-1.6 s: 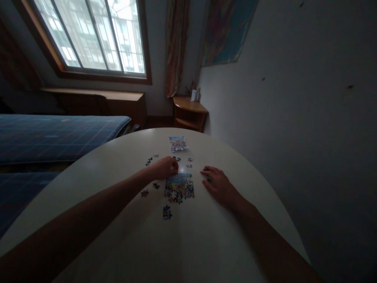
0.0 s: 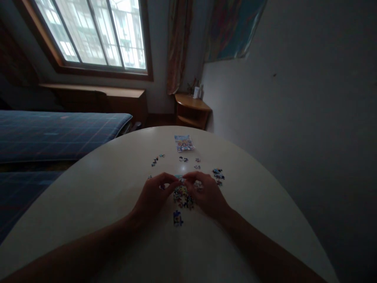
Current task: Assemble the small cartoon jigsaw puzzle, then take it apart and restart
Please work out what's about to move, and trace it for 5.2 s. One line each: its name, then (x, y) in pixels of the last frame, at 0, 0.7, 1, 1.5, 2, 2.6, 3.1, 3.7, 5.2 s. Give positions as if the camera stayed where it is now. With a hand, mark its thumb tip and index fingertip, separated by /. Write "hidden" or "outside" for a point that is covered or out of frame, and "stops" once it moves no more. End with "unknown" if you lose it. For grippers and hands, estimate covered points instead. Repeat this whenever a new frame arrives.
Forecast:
small multicolored puzzle piece: (182, 182) (181, 190) (181, 192) hidden hidden hidden hidden hidden hidden
dark patterned puzzle piece: (153, 164) (153, 164) (153, 164) (153, 164) (153, 164) (159, 165) (164, 166) (188, 191) (190, 204)
left hand: (179, 182)/(177, 184) (172, 197)/(185, 188) (172, 198)/(184, 191) (172, 199)/(183, 192) (167, 179)/(172, 172) (152, 164)/(152, 164) (160, 167)/(162, 166) (185, 196)/(188, 193) (182, 215)/(185, 217)
right hand: (185, 182)/(182, 178) (187, 198)/(181, 197) (187, 198)/(181, 197) (185, 207)/(182, 202) (187, 207)/(181, 204) (187, 207)/(180, 202) (188, 205)/(181, 194) (200, 186)/(198, 186) (196, 207)/(195, 206)

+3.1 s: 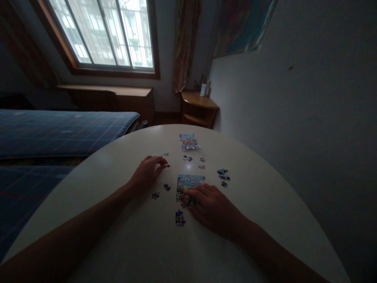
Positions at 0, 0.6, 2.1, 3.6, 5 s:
dark patterned puzzle piece: (168, 165) (190, 192) (192, 205) (191, 200) (191, 200)
black and blue puzzle piece: (160, 158) (160, 158) (160, 158) hidden (177, 177)
left hand: (164, 166)/(166, 165) (187, 197)/(190, 194) (184, 216)/(187, 218) (164, 168)/(166, 167) (175, 176)/(175, 177)
right hand: (191, 206)/(184, 194) (203, 187)/(201, 188) (199, 208)/(198, 207) (201, 202)/(192, 192) (200, 195)/(194, 187)

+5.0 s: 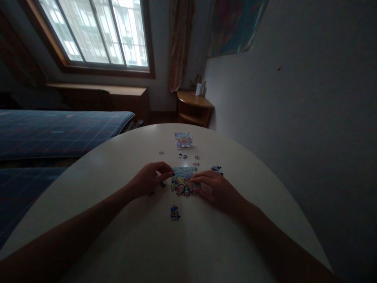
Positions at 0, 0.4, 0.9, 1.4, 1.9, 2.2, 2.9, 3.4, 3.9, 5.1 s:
black and blue puzzle piece: (173, 174) (185, 188) (194, 199) (191, 204) (182, 206) (180, 208) (181, 211) (180, 210) hidden hidden
left hand: (171, 173)/(171, 173) (186, 194)/(181, 190) (175, 214)/(177, 204) (175, 218)/(177, 206) (171, 220)/(170, 210) (171, 222)/(170, 211) (171, 211)/(170, 204) (168, 205)/(170, 198) (149, 186)/(149, 177) (168, 213)/(173, 208)
right hand: (195, 190)/(190, 182) (190, 197)/(182, 187) (195, 197)/(193, 195) (195, 203)/(195, 203) (187, 206)/(183, 204) (188, 210)/(184, 208) (188, 213)/(186, 211) (186, 214)/(180, 209) (186, 219)/(182, 218) (187, 226)/(181, 219)

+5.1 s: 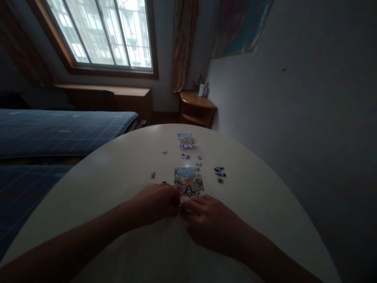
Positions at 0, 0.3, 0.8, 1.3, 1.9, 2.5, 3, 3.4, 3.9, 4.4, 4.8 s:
dark blue puzzle piece: hidden hidden hidden hidden hidden hidden hidden hidden (209, 194) (196, 210) (192, 213)
left hand: (170, 213)/(175, 208) (172, 212)/(176, 207) (174, 212)/(176, 208) (177, 210)/(175, 208) (175, 209)/(173, 208) (174, 210)/(173, 208) (174, 210)/(173, 208) (174, 209)/(173, 208) (173, 209)/(173, 208) (177, 208)/(172, 208) (179, 209)/(175, 209)
right hand: (189, 227)/(183, 219) (189, 228)/(184, 219) (190, 256)/(179, 218) (217, 175)/(214, 172) (238, 174)/(231, 174) (223, 168)/(220, 166) (225, 167)/(222, 167) (211, 181)/(205, 179) (213, 184)/(210, 182) (201, 214)/(198, 212) (196, 215)/(194, 213)

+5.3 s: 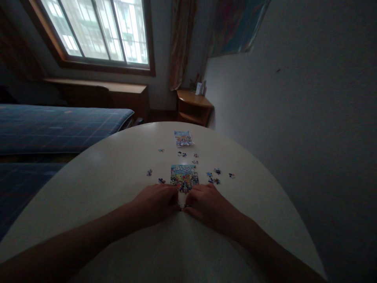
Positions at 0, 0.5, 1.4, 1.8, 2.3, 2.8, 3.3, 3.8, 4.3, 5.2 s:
navy and orange puzzle piece: (232, 175) (232, 175) (229, 177) (209, 188) (189, 204) (189, 203) (189, 204) (193, 205) stops
left hand: (174, 205)/(172, 205) (174, 206)/(172, 205) (178, 208)/(182, 211) (173, 223)/(184, 217) (183, 231)/(188, 214) (183, 231)/(188, 213) (183, 232)/(188, 211) (183, 230)/(188, 211) (181, 229)/(188, 211) (178, 222)/(186, 211)
right hand: (186, 210)/(188, 206) (187, 209)/(190, 211) (231, 179)/(230, 178) (213, 192)/(204, 188) (192, 204)/(196, 204) (192, 202)/(196, 205) (192, 203)/(195, 205) (193, 201)/(196, 206) (219, 174)/(216, 170) (218, 171)/(217, 170)

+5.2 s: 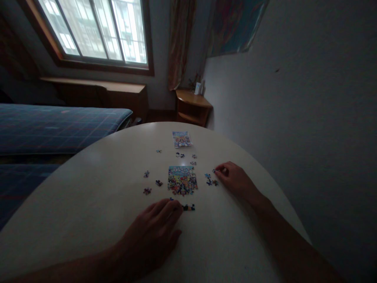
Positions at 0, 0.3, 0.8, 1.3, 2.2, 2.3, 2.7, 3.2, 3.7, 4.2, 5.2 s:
dark multicolored puzzle piece: (159, 183) (159, 183) (161, 189) (177, 202) (195, 205) (195, 205) (195, 206) (198, 206) stops
blue and yellow puzzle piece: (215, 182) (215, 182) (215, 182) (215, 182) (215, 182) (215, 182) (215, 182) (214, 182) (212, 183) (210, 186) (196, 191)
left hand: (176, 225)/(184, 213) (156, 185)/(159, 177) (158, 188)/(158, 189) (175, 203)/(172, 203) (180, 243)/(192, 218) (180, 243)/(193, 218) (178, 241)/(191, 219) (178, 238)/(191, 217) (178, 235)/(192, 220) (178, 235)/(192, 220) (177, 242)/(191, 209)
right hand: (217, 172)/(216, 171) (217, 172)/(215, 171) (218, 171)/(216, 169) (180, 207)/(177, 203) (198, 205)/(196, 206) (197, 205)/(195, 206) (195, 205)/(195, 207) (216, 183)/(217, 180) (216, 186)/(214, 180) (213, 188)/(211, 185) (199, 191)/(197, 191)

